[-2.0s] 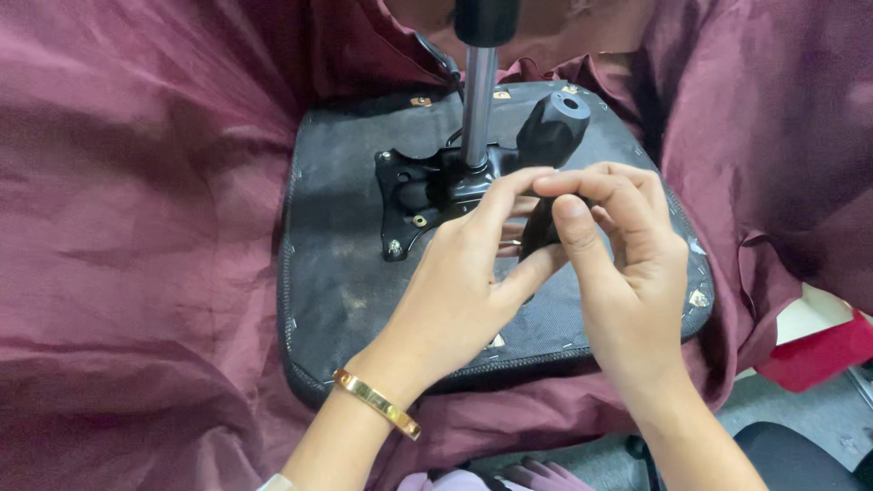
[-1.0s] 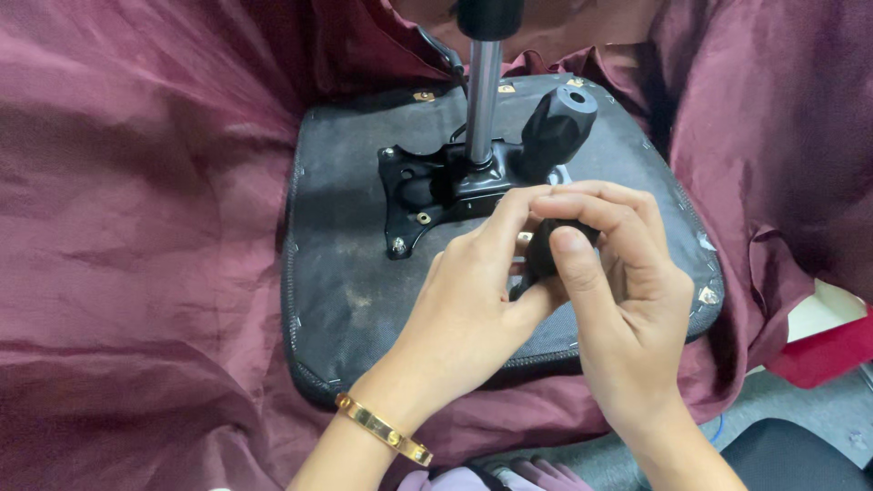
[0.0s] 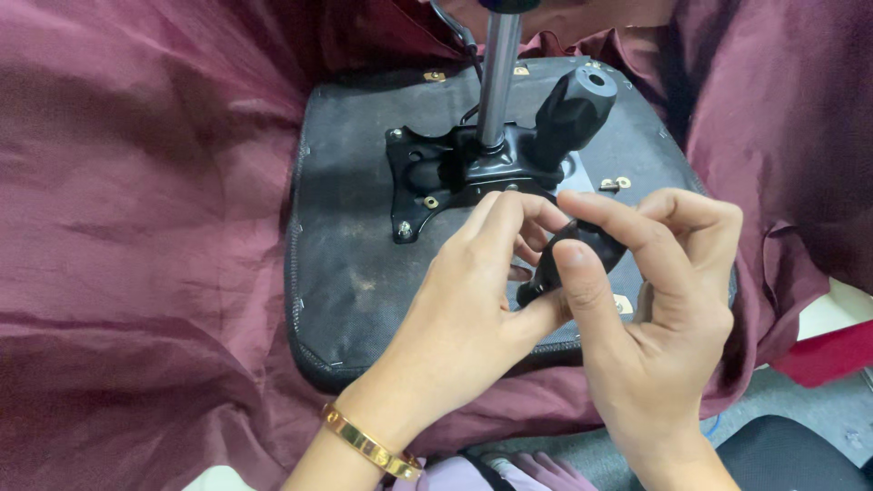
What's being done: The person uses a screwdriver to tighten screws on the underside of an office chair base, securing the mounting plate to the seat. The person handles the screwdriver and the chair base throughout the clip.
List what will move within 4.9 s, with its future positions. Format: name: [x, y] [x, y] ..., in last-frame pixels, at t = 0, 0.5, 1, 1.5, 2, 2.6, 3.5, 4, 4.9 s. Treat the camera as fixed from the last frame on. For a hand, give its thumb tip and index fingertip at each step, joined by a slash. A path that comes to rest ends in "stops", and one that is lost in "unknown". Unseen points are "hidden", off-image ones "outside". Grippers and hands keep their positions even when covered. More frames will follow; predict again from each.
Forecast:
black-handled screwdriver: [551, 267] [555, 259] [565, 237] [564, 234] [557, 242] [549, 246] [531, 231] [538, 237] [553, 235]
left hand: [586, 289]/[561, 219] [587, 291]/[563, 210] [583, 270]/[575, 182] [593, 265]/[570, 172] [589, 264]/[576, 192] [579, 266]/[564, 193] [568, 256]/[548, 178] [580, 257]/[554, 184] [593, 262]/[578, 168]
right hand: [562, 251]/[584, 202] [585, 253]/[568, 209] [604, 218]/[583, 184] [603, 212]/[592, 182] [570, 222]/[584, 182] [547, 232]/[561, 199] [559, 223]/[554, 208] [554, 218]/[583, 178] [601, 211]/[582, 192]

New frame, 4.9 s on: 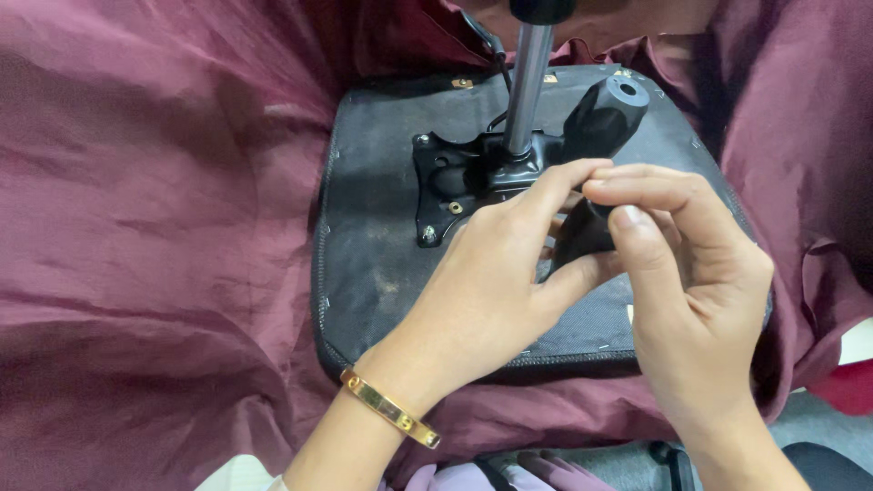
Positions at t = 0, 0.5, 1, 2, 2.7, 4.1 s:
black-handled screwdriver: [578, 237] [586, 244] [601, 253] [576, 243] [591, 250] [581, 242]
left hand: [619, 264]/[604, 170] [615, 281]/[588, 209] [604, 281]/[581, 217] [612, 271]/[634, 187] [637, 283]/[652, 189] [620, 277]/[631, 133]
right hand: [628, 213]/[608, 194] [629, 219]/[615, 204] [582, 235]/[639, 202] [598, 230]/[645, 193] [616, 221]/[639, 201] [620, 219]/[633, 199]

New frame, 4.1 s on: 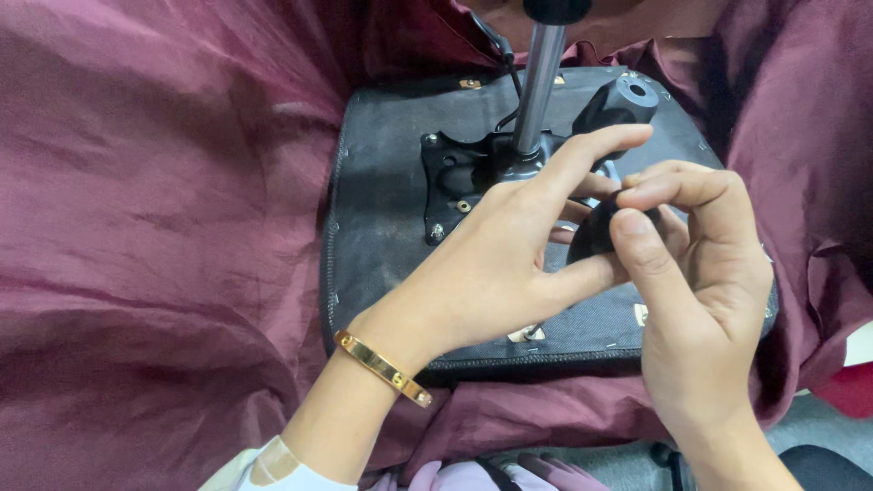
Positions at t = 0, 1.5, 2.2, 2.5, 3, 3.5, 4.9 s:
black-handled screwdriver: [589, 239] [600, 244] [578, 222] [576, 223] [564, 230] [533, 216] [571, 219]
left hand: [628, 274]/[642, 132] [625, 288]/[649, 149] [603, 248]/[632, 115] [606, 237]/[606, 163] [580, 235]/[618, 121] [564, 233]/[561, 115] [575, 269]/[557, 230]
right hand: [629, 216]/[642, 197] [663, 211]/[621, 203] [598, 206]/[576, 173] [597, 193]/[574, 174] [561, 205]/[569, 185] [559, 149]/[544, 148] [621, 153]/[593, 153]

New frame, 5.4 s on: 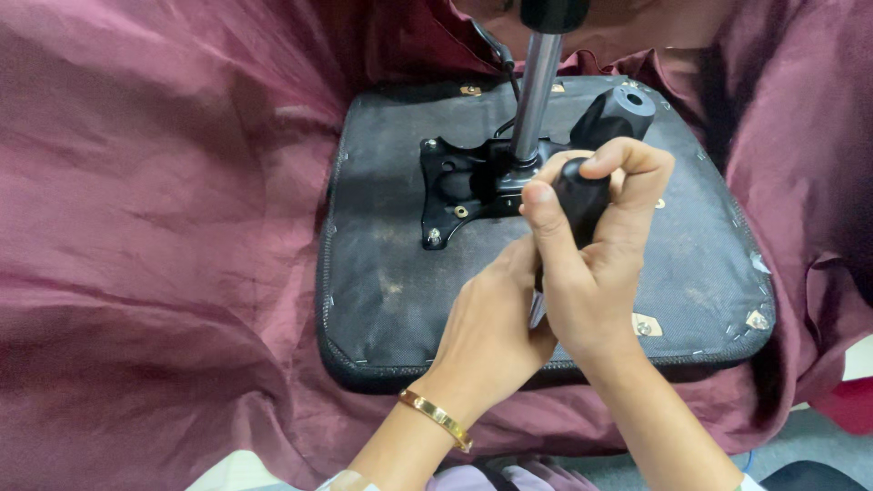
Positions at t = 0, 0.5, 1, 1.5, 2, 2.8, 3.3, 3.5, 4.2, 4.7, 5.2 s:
black-handled screwdriver: [576, 221] [575, 219] [565, 215] [542, 207] [575, 202] [578, 209] [574, 213] [582, 217] [603, 222] [606, 231] [607, 233]
left hand: [551, 303]/[550, 245] [550, 282]/[532, 240] [527, 251]/[524, 176] [604, 202]/[580, 170] [604, 216]/[624, 135] [609, 230]/[598, 132] [604, 245]/[585, 144] [594, 250]/[584, 157] [606, 253]/[584, 188] [616, 265]/[585, 201] [615, 273]/[590, 212]
right hand: [528, 186]/[585, 182] [531, 204]/[598, 158] [530, 241]/[532, 232] [522, 259]/[548, 213] [574, 253]/[544, 231] [551, 268]/[560, 228] [557, 267]/[552, 242] [557, 276]/[548, 248] [562, 272]/[576, 222] [563, 269]/[572, 229] [566, 270]/[570, 239]

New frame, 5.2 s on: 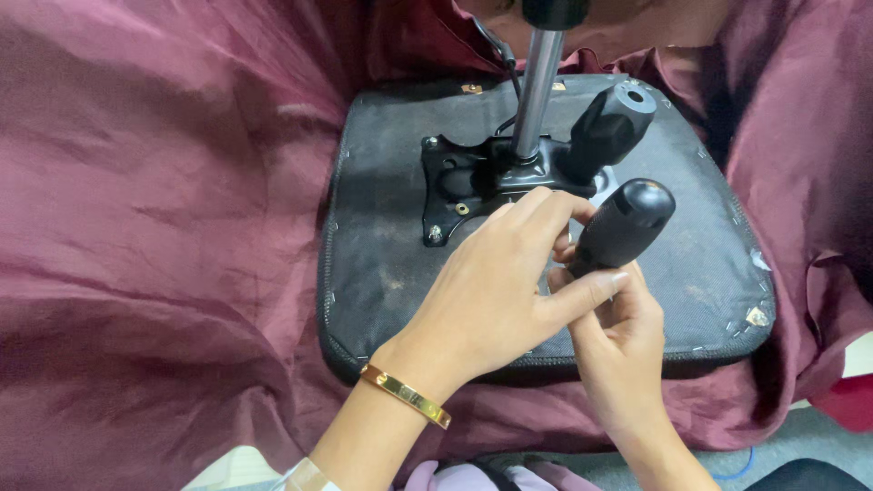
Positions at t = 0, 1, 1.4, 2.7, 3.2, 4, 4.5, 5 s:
black-handled screwdriver: [608, 243] [598, 250] [593, 256] [615, 247] [608, 241] [591, 243] [591, 249] [588, 250]
left hand: [617, 282]/[591, 222] [557, 255]/[542, 248] [549, 263]/[531, 252] [532, 280]/[524, 259] [557, 251]/[523, 234] [538, 255]/[525, 257] [555, 261]/[518, 254] [539, 267]/[527, 251]
right hand: [568, 280]/[572, 249] [550, 282]/[552, 261] [547, 291]/[547, 267] [574, 272]/[563, 263] [567, 273]/[556, 260] [547, 277]/[540, 262] [545, 282]/[539, 269] [543, 285]/[538, 273]

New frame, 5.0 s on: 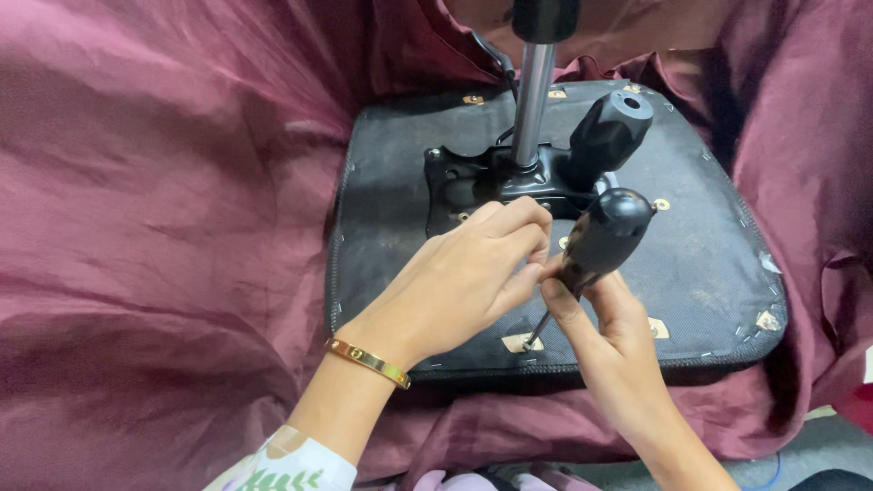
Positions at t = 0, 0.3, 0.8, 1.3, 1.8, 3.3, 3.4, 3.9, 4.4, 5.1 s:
black-handled screwdriver: [593, 254] [597, 251] [602, 246] [616, 240] [612, 239] [595, 237] [595, 235] [602, 230] [572, 217] [584, 226]
left hand: [544, 272]/[532, 255] [542, 270]/[539, 255] [540, 276]/[536, 257] [551, 262]/[551, 244] [549, 266]/[538, 258] [536, 264]/[530, 248] [532, 262]/[525, 248] [542, 227]/[524, 213] [625, 225]/[610, 152] [649, 237]/[610, 155]
right hand: [549, 288]/[544, 276] [552, 286]/[543, 280] [565, 283]/[548, 273] [577, 274]/[563, 263] [567, 275]/[559, 266] [558, 275]/[543, 270] [558, 276]/[544, 270] [561, 271]/[560, 235] [555, 273]/[574, 222] [564, 285]/[578, 234]

